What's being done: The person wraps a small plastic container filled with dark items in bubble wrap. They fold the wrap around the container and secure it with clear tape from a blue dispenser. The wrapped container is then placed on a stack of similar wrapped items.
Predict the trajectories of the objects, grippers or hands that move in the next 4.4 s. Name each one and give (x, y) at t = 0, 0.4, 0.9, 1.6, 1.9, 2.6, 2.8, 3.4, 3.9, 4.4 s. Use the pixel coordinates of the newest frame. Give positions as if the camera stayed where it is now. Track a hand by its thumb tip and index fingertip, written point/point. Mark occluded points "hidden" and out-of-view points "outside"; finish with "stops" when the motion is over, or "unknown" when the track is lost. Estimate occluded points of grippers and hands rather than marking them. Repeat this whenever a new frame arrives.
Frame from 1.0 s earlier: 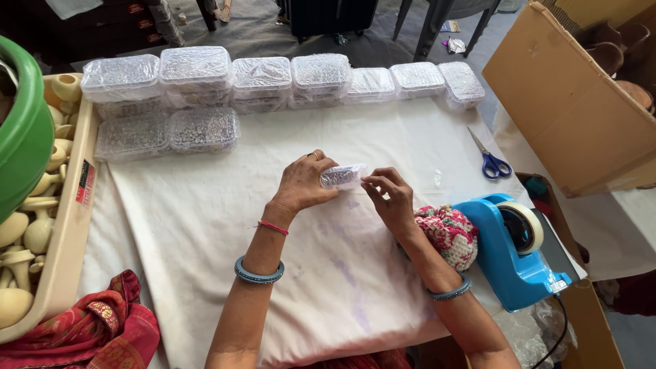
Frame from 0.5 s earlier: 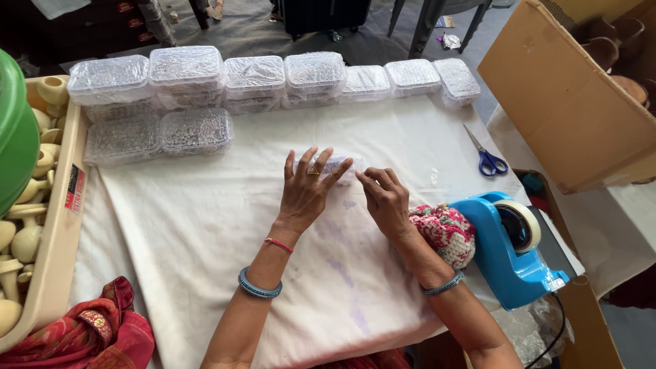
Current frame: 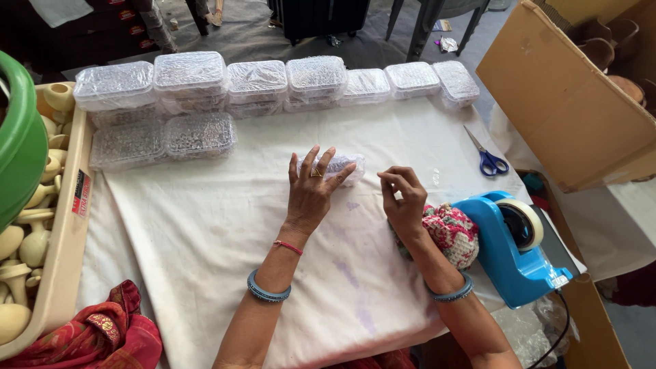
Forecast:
right hand: (382, 178)/(376, 174) (481, 243)/(476, 228) (552, 264)/(545, 260) (570, 277)/(570, 273) (566, 283)/(569, 281) (367, 160)/(367, 155) (372, 166)/(373, 163) (370, 165)/(368, 159) (366, 162)/(376, 160) (364, 168)/(372, 150)

